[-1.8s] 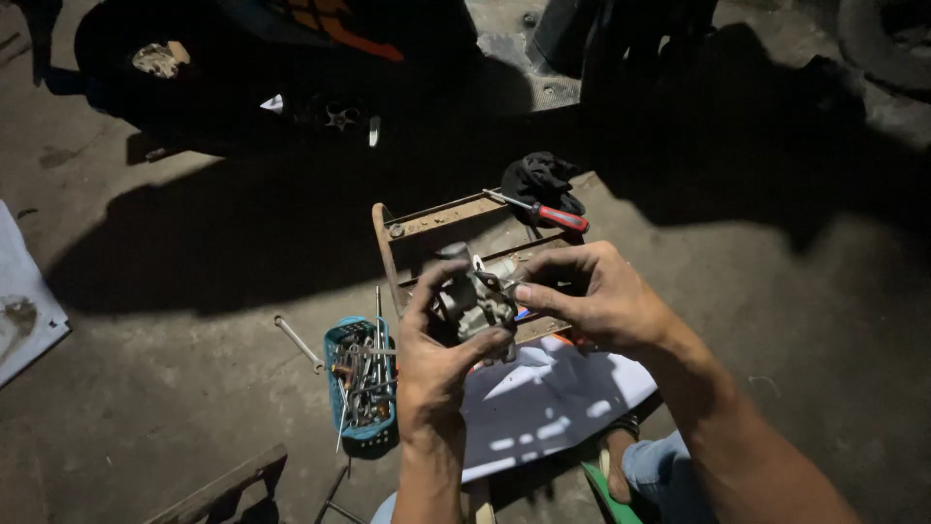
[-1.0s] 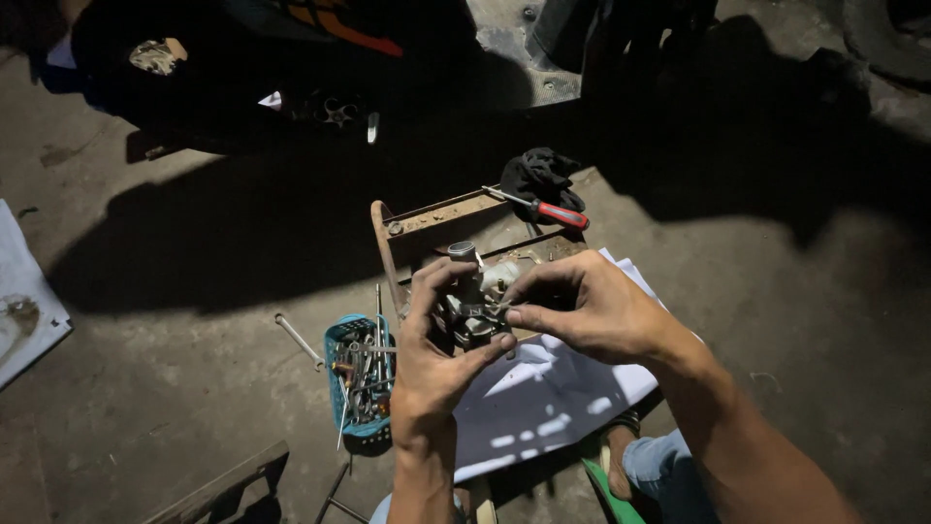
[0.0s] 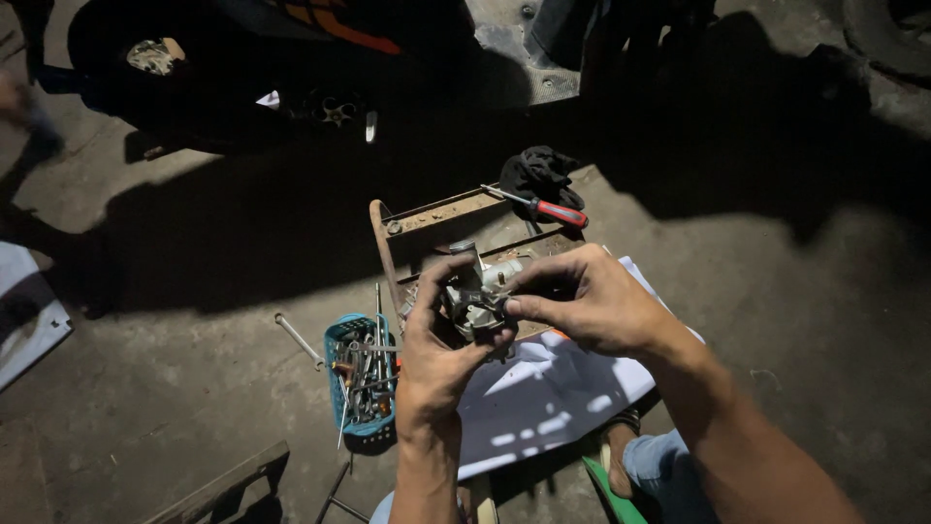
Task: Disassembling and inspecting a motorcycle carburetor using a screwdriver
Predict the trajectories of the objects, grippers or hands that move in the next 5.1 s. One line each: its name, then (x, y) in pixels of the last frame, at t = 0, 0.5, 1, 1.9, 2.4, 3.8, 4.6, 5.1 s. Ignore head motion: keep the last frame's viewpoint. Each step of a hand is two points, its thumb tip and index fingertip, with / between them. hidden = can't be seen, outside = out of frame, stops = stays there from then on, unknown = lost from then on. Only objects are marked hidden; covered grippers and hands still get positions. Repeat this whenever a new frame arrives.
left hand: (517, 344)/(472, 263) (523, 337)/(475, 256) (524, 333)/(479, 253) (518, 342)/(472, 260) (517, 337)/(472, 258) (516, 335)/(482, 298) (516, 326)/(475, 271) (517, 337)/(486, 278)
right hand: (514, 306)/(509, 298) (515, 309)/(508, 300) (512, 312)/(500, 295) (508, 302)/(493, 295) (508, 310)/(507, 295) (520, 319)/(515, 317) (524, 312)/(508, 293) (525, 318)/(514, 306)

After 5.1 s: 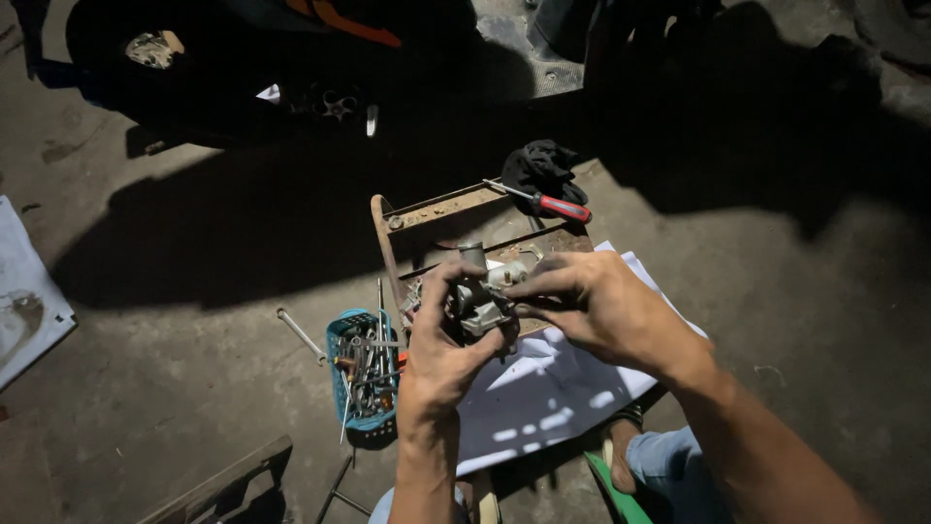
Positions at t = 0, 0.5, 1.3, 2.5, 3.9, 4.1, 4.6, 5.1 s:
gray metal carburetor: (482, 300) (475, 297) (474, 297) (462, 302) (463, 304) (465, 306) (465, 305) (465, 313)
left hand: (517, 333)/(486, 274) (510, 334)/(475, 270) (499, 344)/(463, 303) (489, 352)/(444, 300) (461, 347)/(446, 298) (473, 351)/(454, 299) (474, 350)/(451, 296) (510, 352)/(445, 325)
right hand: (526, 314)/(515, 302) (520, 306)/(503, 300) (512, 308)/(497, 299) (510, 340)/(498, 323) (494, 345)/(495, 271) (502, 338)/(500, 284) (503, 352)/(497, 281) (513, 357)/(486, 253)

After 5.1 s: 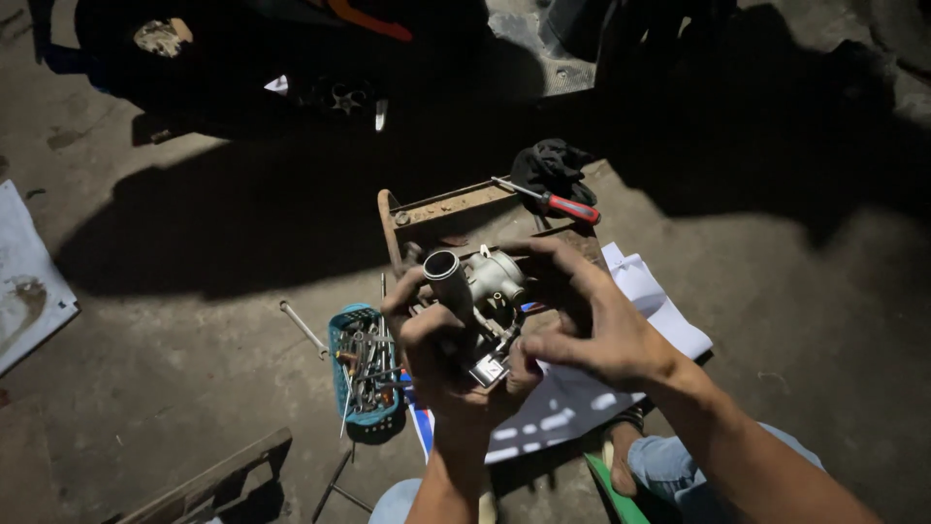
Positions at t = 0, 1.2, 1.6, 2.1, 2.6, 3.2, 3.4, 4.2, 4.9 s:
gray metal carburetor: (480, 309) (499, 295) (474, 286) (481, 277) (507, 279) (537, 298) (552, 356) (547, 383) (511, 367)
left hand: (525, 350)/(460, 320) (526, 323)/(480, 270) (504, 321)/(453, 291) (501, 304)/(461, 276) (482, 294)/(466, 256) (528, 369)/(478, 293) (570, 393)/(544, 341) (543, 398)/(553, 330) (553, 400)/(511, 308)
right hand: (527, 354)/(502, 249) (557, 268)/(543, 237) (516, 310)/(510, 242) (500, 305)/(506, 243) (550, 278)/(523, 240) (574, 328)/(585, 286) (595, 312)/(515, 297) (562, 323)/(489, 322) (596, 297)/(545, 248)

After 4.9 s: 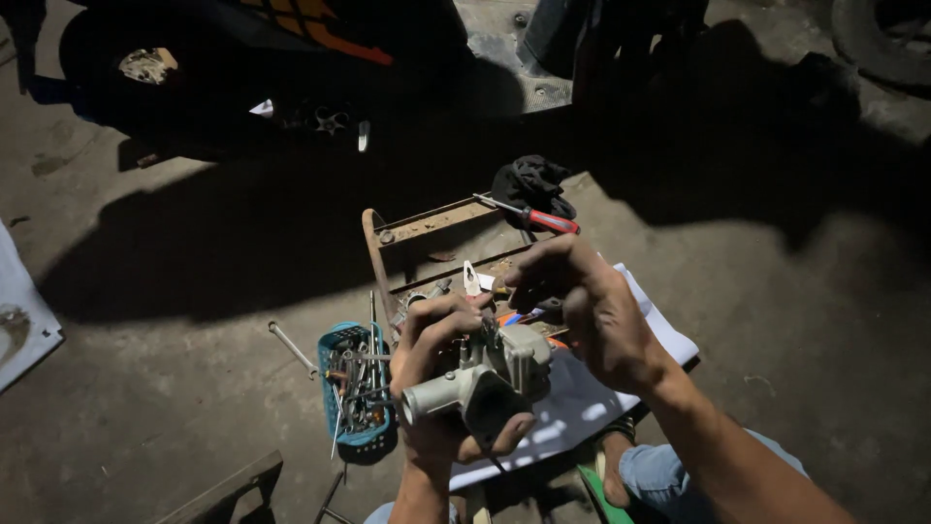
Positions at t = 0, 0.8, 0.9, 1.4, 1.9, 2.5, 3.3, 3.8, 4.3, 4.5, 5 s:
gray metal carburetor: (490, 381) (482, 384) (484, 387) (483, 394) (480, 396) (484, 406) (493, 402) (494, 404) (486, 401) (471, 398) (478, 304)
left hand: (531, 413)/(489, 323) (527, 406)/(480, 321) (527, 406)/(481, 328) (524, 406)/(478, 339) (528, 425)/(473, 336) (529, 430)/(489, 349) (537, 438)/(505, 340) (531, 435)/(465, 324) (521, 427)/(440, 334) (507, 432)/(429, 340) (487, 343)/(454, 271)
right hand: (574, 309)/(522, 263) (532, 415)/(498, 312) (539, 425)/(488, 315) (516, 442)/(488, 328) (512, 419)/(492, 323) (522, 433)/(494, 332) (589, 504)/(533, 356) (514, 424)/(537, 364) (558, 467)/(481, 296) (528, 455)/(468, 334) (524, 360)/(527, 275)

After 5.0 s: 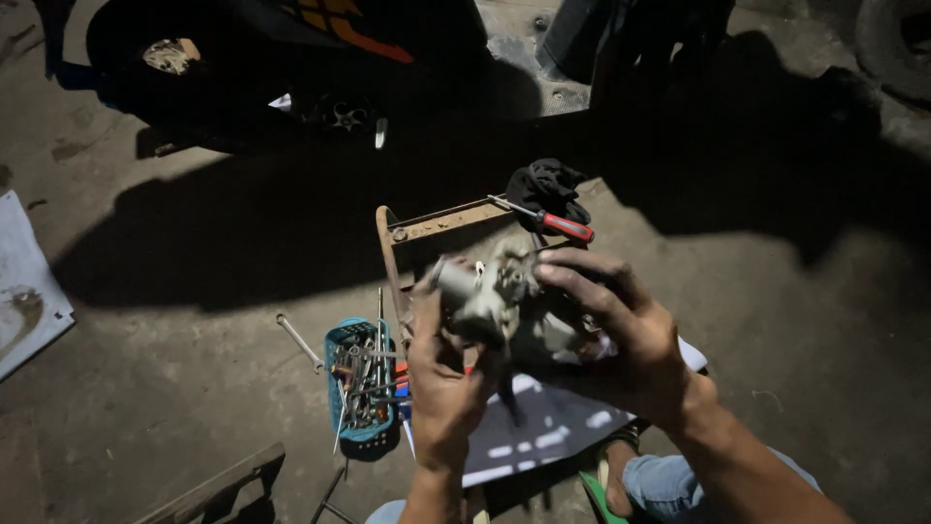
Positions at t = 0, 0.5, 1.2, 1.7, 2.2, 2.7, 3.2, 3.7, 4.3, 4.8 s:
gray metal carburetor: (493, 300) (459, 303) (464, 307) (466, 308) (470, 315) (486, 314) (492, 324) stops
left hand: (501, 340)/(469, 266) (487, 343)/(424, 287) (475, 345)/(427, 283) (479, 350)/(430, 283) (504, 366)/(451, 276) (518, 374)/(465, 275) (512, 391)/(477, 281) (517, 374)/(466, 276) (507, 374)/(448, 283) (508, 367)/(466, 279)
right hand: (538, 358)/(545, 272) (489, 353)/(485, 316) (500, 364)/(502, 304) (512, 351)/(520, 279) (519, 339)/(505, 299) (500, 425)/(489, 325) (492, 392)/(472, 354) (535, 354)/(535, 341) (539, 315)/(536, 258) (527, 351)/(520, 310)

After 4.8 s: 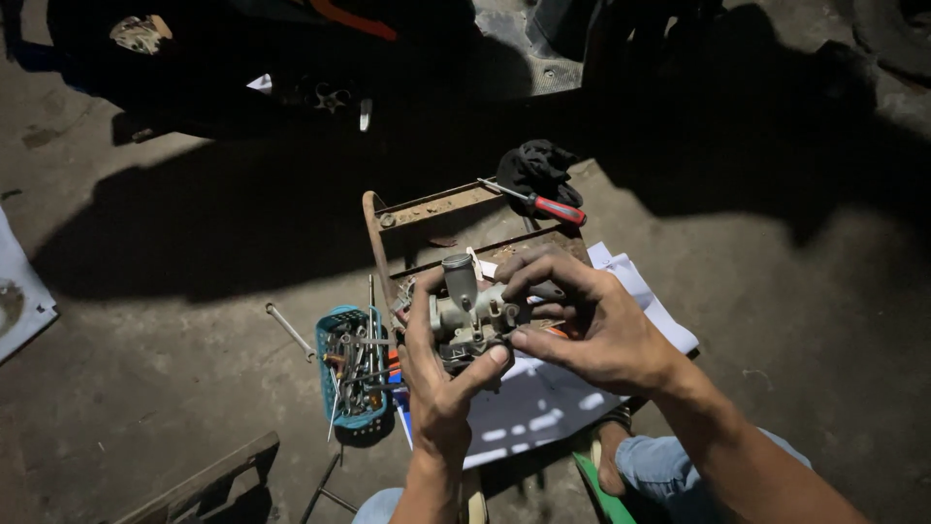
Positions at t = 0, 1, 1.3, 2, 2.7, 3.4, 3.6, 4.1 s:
gray metal carburetor: (474, 314) (473, 317) (471, 320) (464, 314) (473, 313) (477, 309) (483, 307) (434, 279)
left hand: (498, 360)/(455, 270) (496, 359)/(457, 274) (495, 364)/(445, 269) (479, 354)/(446, 265) (484, 356)/(453, 262) (496, 356)/(457, 262) (503, 354)/(469, 257) (454, 308)/(416, 239)
right hand: (518, 343)/(510, 301) (532, 356)/(501, 311) (520, 353)/(502, 314) (507, 351)/(496, 304) (509, 355)/(500, 306) (509, 346)/(509, 305) (515, 344)/(512, 304) (536, 259)/(534, 244)

